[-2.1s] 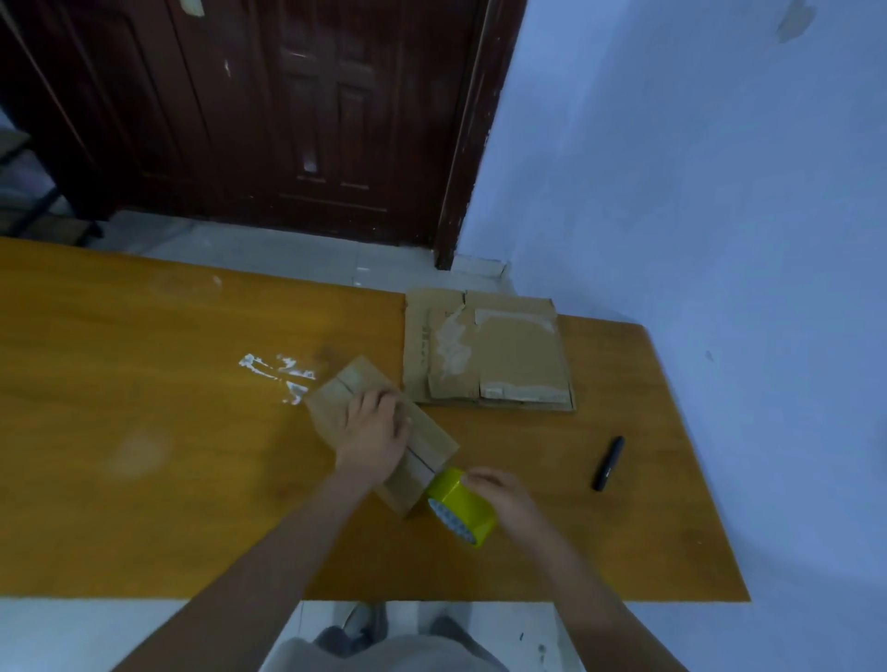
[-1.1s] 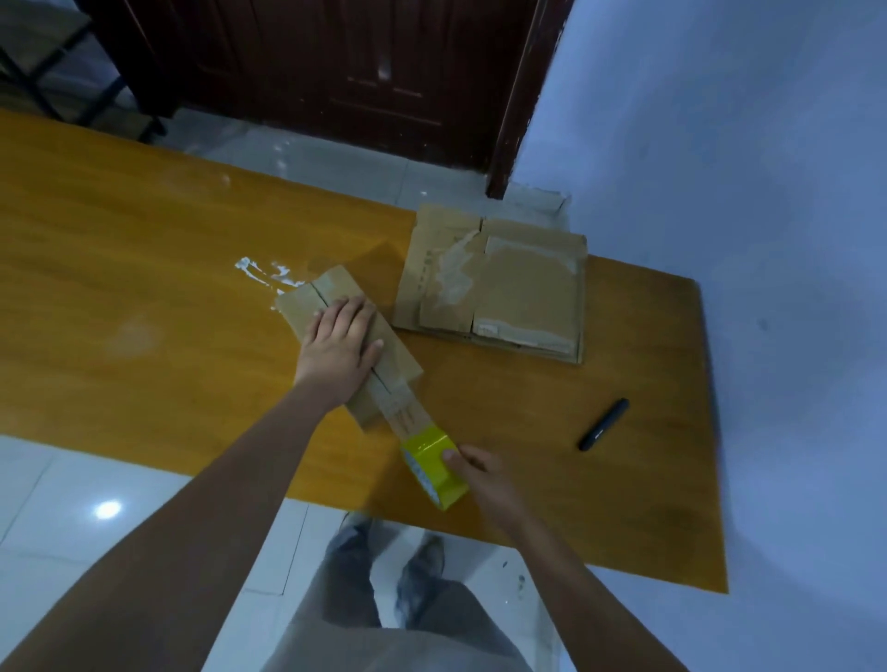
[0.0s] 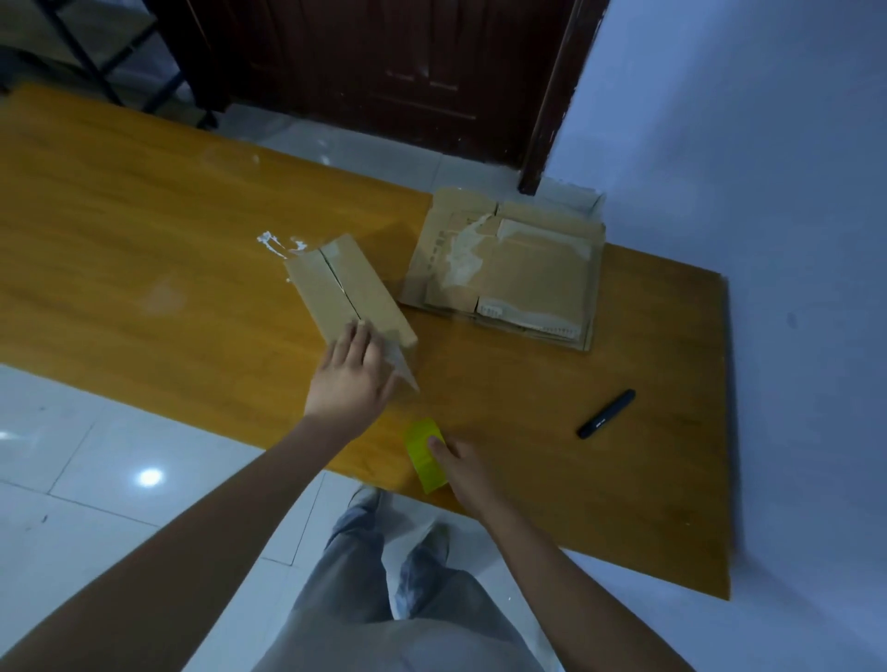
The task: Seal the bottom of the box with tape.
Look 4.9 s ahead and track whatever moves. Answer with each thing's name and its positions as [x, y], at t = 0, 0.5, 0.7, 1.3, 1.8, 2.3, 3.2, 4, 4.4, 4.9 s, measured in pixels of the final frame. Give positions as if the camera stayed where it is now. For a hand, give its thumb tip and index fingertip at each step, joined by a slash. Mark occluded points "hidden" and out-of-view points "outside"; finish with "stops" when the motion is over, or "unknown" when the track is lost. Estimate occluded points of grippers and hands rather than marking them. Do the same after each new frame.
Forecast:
small cardboard box: [351, 305] [351, 306] [351, 306] [351, 306] [351, 306] [351, 306] [351, 306] [350, 302] [340, 306] [271, 285]
yellow tape roll: [428, 456] [430, 458] [430, 457] [429, 456] [430, 455] [431, 456] [425, 461] [439, 447] [453, 416] [445, 366]
black utility knife: [606, 413] [606, 413] [570, 412] [450, 411] [435, 395] [536, 417] [544, 417] stops
left hand: [391, 372]/[368, 348] [425, 442]/[376, 351] unknown
right hand: [429, 437]/[419, 449] [536, 392]/[525, 409] unknown

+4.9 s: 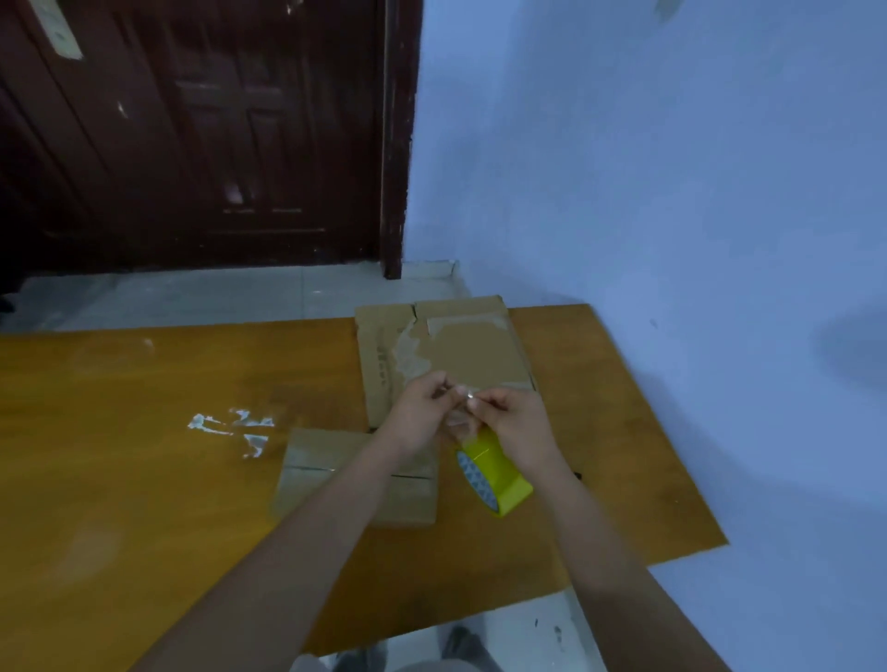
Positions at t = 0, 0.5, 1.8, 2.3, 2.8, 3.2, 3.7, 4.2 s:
yellow tape roll: [493, 472] [470, 472] [439, 542] [477, 511] [474, 533] [477, 537] [488, 541] [479, 544]
left hand: [462, 390]/[455, 404] [454, 363]/[450, 385] [412, 410]/[413, 424] [412, 395]/[405, 413] [427, 409]/[427, 419] [427, 410]/[429, 418] [436, 399]/[433, 411] [434, 404]/[432, 413]
right hand: [469, 400]/[465, 415] [476, 409]/[481, 402] [432, 518]/[438, 527] [471, 486]/[478, 485] [473, 503]/[463, 526] [468, 496]/[475, 535] [478, 507]/[491, 536] [471, 508]/[477, 539]

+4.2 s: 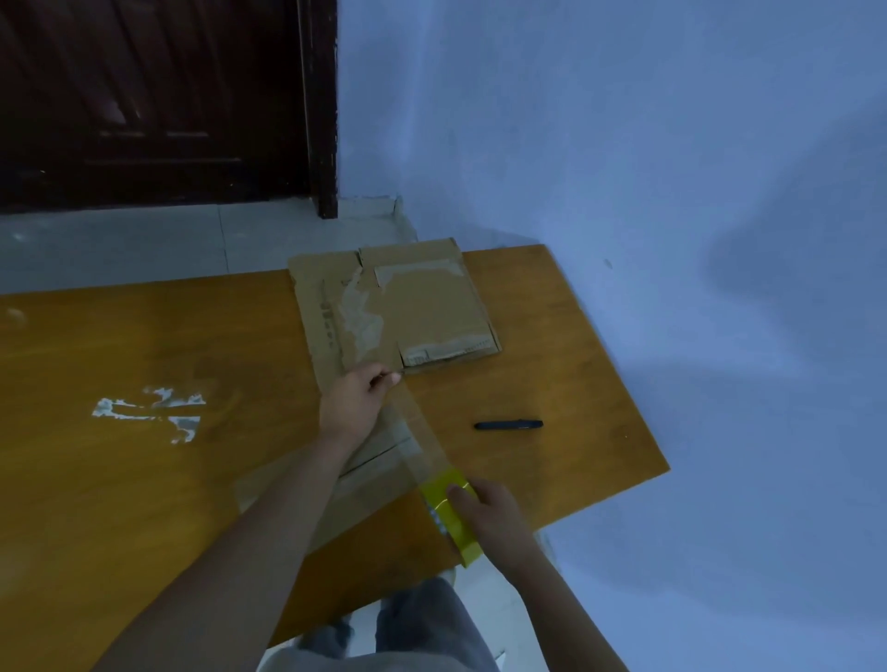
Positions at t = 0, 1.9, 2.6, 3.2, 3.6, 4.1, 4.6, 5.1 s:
small cardboard box: [342, 478] [342, 478] [323, 447] [349, 474] [350, 484] [340, 473] [337, 475] [326, 474]
yellow tape roll: [453, 517] [446, 508] [425, 481] [442, 468] [441, 464] [458, 472] [462, 496] [458, 494]
left hand: [393, 370]/[391, 379] [368, 401]/[367, 409] [366, 383]/[359, 367] [385, 420]/[366, 406] [412, 454]/[376, 434] [403, 442]/[369, 424] [403, 439]/[383, 424] [444, 486]/[382, 443]
right hand: [442, 481]/[451, 511] [437, 474]/[442, 497] [417, 449]/[422, 475] [424, 440]/[446, 465] [422, 437]/[436, 459] [458, 467]/[462, 483] [452, 471]/[451, 496] [451, 463]/[446, 491]

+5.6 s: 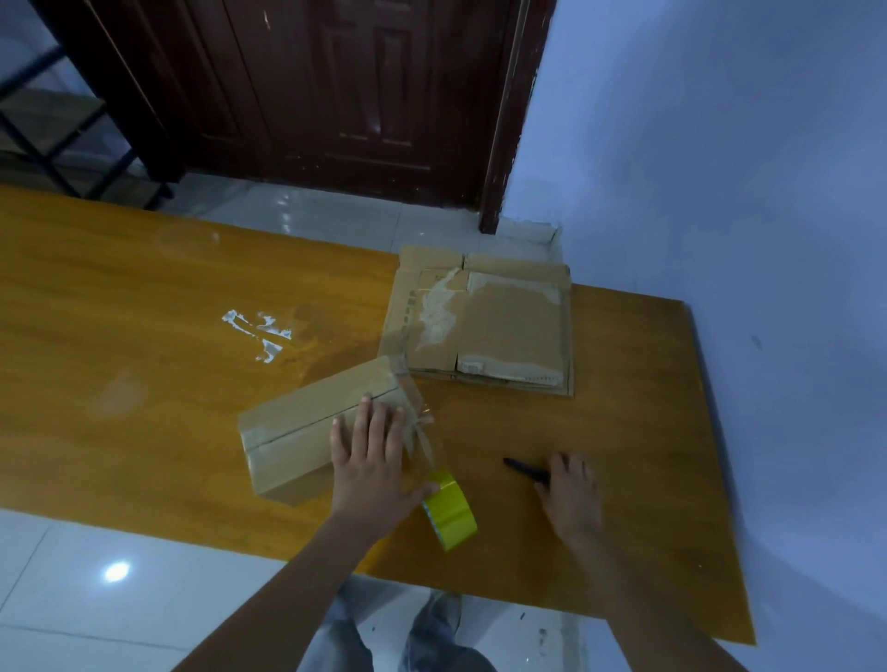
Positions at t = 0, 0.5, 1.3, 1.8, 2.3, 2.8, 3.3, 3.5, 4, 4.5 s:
yellow tape roll: [449, 511] [447, 512] [437, 516] [441, 513] [440, 510] [445, 515] [459, 524] [458, 527] [458, 522] [467, 512]
black utility knife: [541, 475] [495, 455] [470, 459] [462, 452] [463, 448] [523, 468] stops
left hand: [440, 486]/[392, 421] [439, 485]/[392, 419] [437, 485]/[390, 419] [437, 486]/[392, 421] [436, 483]/[391, 420] [438, 483]/[391, 419] [436, 482]/[390, 418] [436, 479]/[390, 416] [416, 426]/[382, 415] [400, 440]/[380, 407]
right hand: [536, 477]/[548, 457] [495, 461]/[495, 454] [475, 474]/[473, 461] [491, 458]/[477, 462] [490, 450]/[473, 458] [532, 474]/[521, 458] [429, 465]/[427, 464] [434, 467]/[431, 471] [432, 466]/[428, 467] [456, 464]/[449, 466]

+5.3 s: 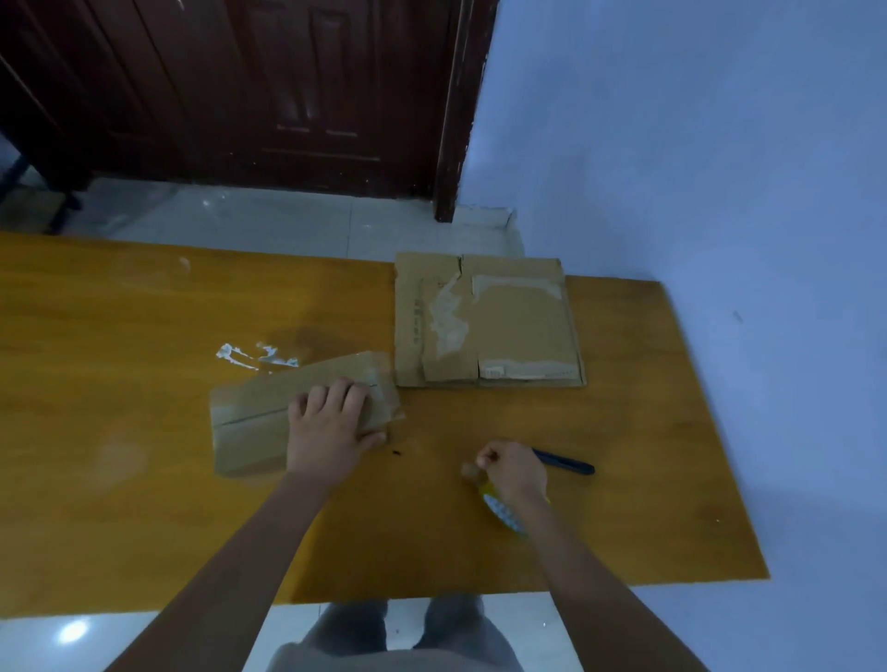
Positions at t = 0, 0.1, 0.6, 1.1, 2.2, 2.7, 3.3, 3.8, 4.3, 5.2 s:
small cardboard box: [299, 414] [285, 408] stops
yellow tape roll: [504, 507] [500, 502] [450, 471] [461, 462] [444, 471] stops
left hand: [379, 445]/[357, 398] [361, 441]/[340, 393] [358, 440]/[337, 393] [360, 439]/[339, 391] [361, 410]/[336, 391] [343, 389]/[328, 361] stops
right hand: [489, 455]/[478, 469] [480, 450]/[471, 465] [431, 424]/[424, 433] [416, 441]/[406, 445] [424, 398]/[419, 376] [371, 380]/[363, 368] [369, 360]/[372, 363] [361, 346]/[355, 351] [364, 360]/[356, 367] [376, 426]/[383, 433]

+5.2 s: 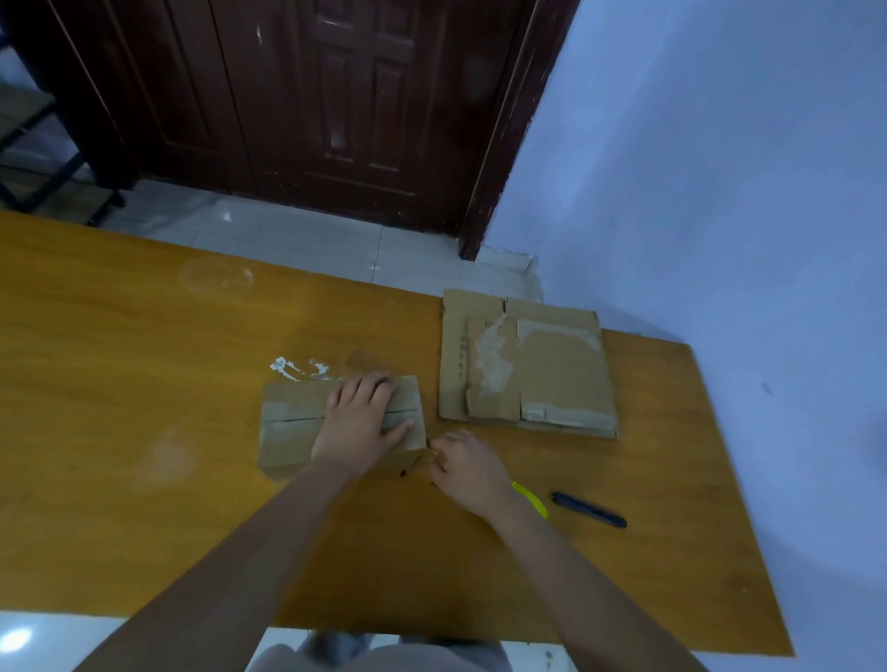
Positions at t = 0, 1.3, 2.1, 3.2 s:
small cardboard box: [341, 427] [341, 427] [341, 427] [337, 446]
left hand: [410, 418]/[392, 388] [409, 418]/[390, 391] [410, 418]/[389, 389] [256, 419]/[234, 418]
right hand: [433, 456]/[437, 463] [424, 446]/[430, 438] [429, 435]/[444, 433] [372, 410]/[386, 432]

